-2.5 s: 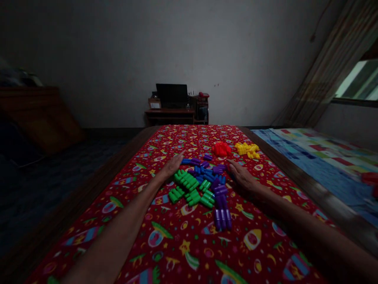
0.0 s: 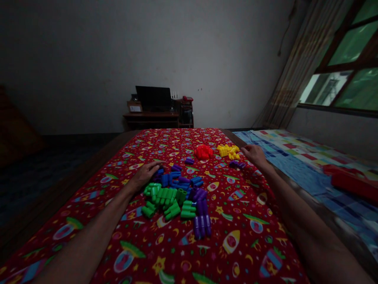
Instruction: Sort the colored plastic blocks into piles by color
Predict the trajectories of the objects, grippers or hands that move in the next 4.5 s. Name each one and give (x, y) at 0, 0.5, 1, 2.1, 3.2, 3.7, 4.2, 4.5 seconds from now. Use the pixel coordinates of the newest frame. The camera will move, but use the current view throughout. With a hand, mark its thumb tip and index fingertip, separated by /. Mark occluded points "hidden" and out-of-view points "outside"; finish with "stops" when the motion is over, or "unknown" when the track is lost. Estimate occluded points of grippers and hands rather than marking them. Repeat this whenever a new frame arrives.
purple block: (190, 161) (190, 161) (190, 161) (190, 161) (189, 162) (214, 159) (238, 162) hidden

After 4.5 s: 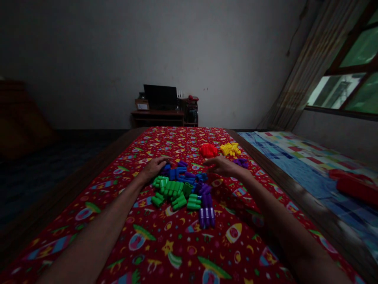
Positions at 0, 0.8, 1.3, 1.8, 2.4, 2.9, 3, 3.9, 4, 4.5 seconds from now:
purple block: (190, 174) (227, 150) (240, 162) hidden hidden hidden hidden hidden hidden hidden
purple block: (182, 164) (182, 164) (182, 164) (182, 165) (239, 154) hidden hidden hidden hidden hidden
purple block: hidden hidden hidden hidden hidden (165, 169) (164, 169) (173, 164) (192, 165) (238, 155)
left hand: (168, 163)/(172, 160) (168, 163)/(172, 160) (168, 163)/(172, 160) (168, 163)/(173, 159) (172, 167)/(176, 166) (168, 177)/(169, 172) (168, 177)/(167, 174) (173, 166)/(170, 163) (189, 166)/(186, 164) (194, 191)/(199, 185)
right hand: (209, 169)/(203, 167) (229, 153)/(228, 153) (240, 157)/(240, 157) (182, 162)/(179, 159) (237, 158)/(231, 150) (242, 155)/(237, 151) (241, 151)/(236, 147) (205, 161)/(201, 159) (196, 163)/(192, 160) (237, 151)/(235, 153)

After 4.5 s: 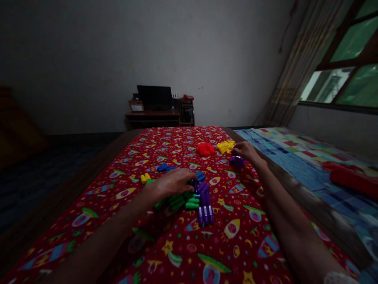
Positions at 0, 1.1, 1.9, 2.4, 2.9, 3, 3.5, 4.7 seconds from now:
purple block: (194, 184) (231, 147) hidden hidden hidden hidden hidden hidden
purple block: (205, 199) (205, 199) (204, 202) (197, 161) (241, 150) (241, 156) hidden hidden
purple block: (203, 189) (203, 189) (203, 189) (203, 189) (205, 186) (206, 183) (201, 167) hidden
purple block: hidden hidden hidden (206, 190) (206, 190) (206, 190) (206, 190) (206, 169)
left hand: (192, 190)/(197, 184) (208, 186)/(212, 174) (204, 213)/(211, 209) (202, 162)/(194, 155) (202, 189)/(207, 186) (202, 185)/(206, 184) (204, 171)/(202, 170) (202, 172)/(201, 164)
right hand: (233, 149)/(232, 150) (230, 149)/(230, 148) (247, 164)/(253, 167) (197, 170)/(195, 170) (241, 150)/(240, 150) (244, 154)/(241, 154) unknown

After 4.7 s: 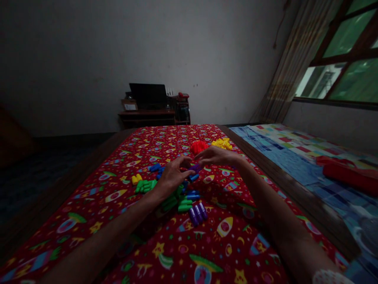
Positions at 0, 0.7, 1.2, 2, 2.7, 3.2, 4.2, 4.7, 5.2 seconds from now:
purple block: (196, 168) (237, 149) hidden hidden hidden hidden hidden hidden hidden
purple block: (198, 214) (201, 211) (203, 182) (229, 158) hidden hidden hidden hidden hidden
yellow block: (137, 179) (137, 179) (137, 179) (137, 179) hidden hidden hidden (137, 188) (173, 175)
green block: hidden hidden hidden hidden hidden hidden (181, 173) (201, 164) (202, 163)
bunch of blue blocks: (168, 173) (168, 173) (168, 173) (168, 173) (173, 177) (169, 184) (170, 191) stops
left hand: (195, 171)/(193, 163) (197, 216)/(204, 209) (201, 183)/(205, 175) (186, 164)/(190, 164) (168, 164)/(169, 168) (161, 167)/(164, 168) (150, 185)/(155, 178) (142, 176)/(141, 169) (162, 179)/(161, 171)
right hand: (201, 163)/(200, 167) (240, 148)/(240, 151) (240, 146)/(241, 151) (228, 159)/(227, 159) (181, 169)/(182, 173) (177, 180)/(171, 174) (182, 181)/(180, 173) (200, 164)/(200, 158) (174, 180)/(168, 171)

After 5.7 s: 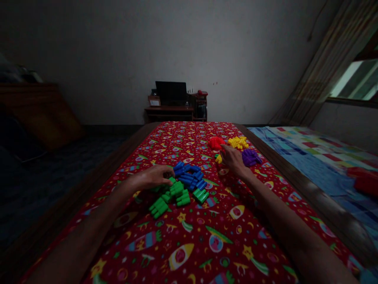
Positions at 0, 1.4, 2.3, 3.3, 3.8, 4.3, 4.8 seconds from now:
yellow block: (219, 159) (220, 157) (233, 139) hidden hidden hidden hidden
green block: hidden hidden (160, 178) (222, 158) (219, 162) hidden hidden
green block: hidden hidden hidden (170, 186) (169, 176) (197, 161) (214, 156)
left hand: (171, 184)/(173, 179) (175, 184)/(177, 180) (167, 183)/(172, 181) (172, 192)/(176, 184) (174, 180)/(178, 176) (182, 170)/(185, 165) (177, 185)/(178, 182)
right hand: (221, 154)/(218, 148) (224, 158)/(220, 154) (230, 132)/(232, 136) (225, 158)/(218, 155) (215, 154)/(212, 156) (200, 160)/(195, 158) (216, 150)/(214, 151)

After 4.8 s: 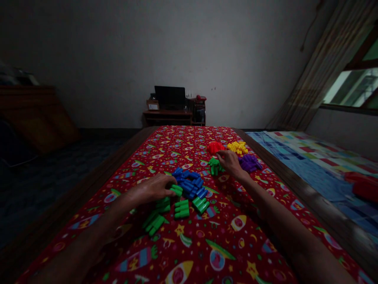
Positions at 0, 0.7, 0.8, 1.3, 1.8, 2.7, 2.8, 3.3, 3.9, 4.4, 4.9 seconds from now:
green block: (176, 191) (214, 163) (211, 164) hidden hidden hidden hidden hidden hidden hidden hidden
green block: hidden (157, 191) (158, 189) (186, 179) (222, 166) hidden hidden hidden hidden hidden hidden
green block: (164, 205) (164, 205) (164, 205) (164, 205) (166, 204) (224, 169) hidden hidden hidden hidden hidden
green block: (182, 209) (182, 209) (182, 209) (182, 209) (182, 209) (185, 208) (185, 205) (184, 172) hidden hidden hidden
green block: (154, 223) (154, 223) (154, 223) (154, 223) (154, 223) (154, 223) (154, 223) (154, 223) (159, 220) (202, 166) (211, 165)
left hand: (175, 193)/(176, 189) (156, 195)/(158, 190) (159, 192)/(162, 188) (185, 175)/(188, 163) (162, 204)/(170, 197) (184, 218)/(190, 204) (186, 213)/(192, 198) (189, 173)/(187, 168) (165, 221)/(171, 205) (199, 175)/(195, 166) (201, 201)/(210, 193)
right hand: (216, 156)/(214, 156) (216, 164)/(212, 163) (215, 162)/(211, 161) (190, 177)/(186, 171) (225, 161)/(222, 161) (226, 159)/(229, 160) (223, 157)/(228, 160) (188, 183)/(182, 171) (222, 157)/(223, 160) (202, 169)/(199, 170) (216, 163)/(214, 164)

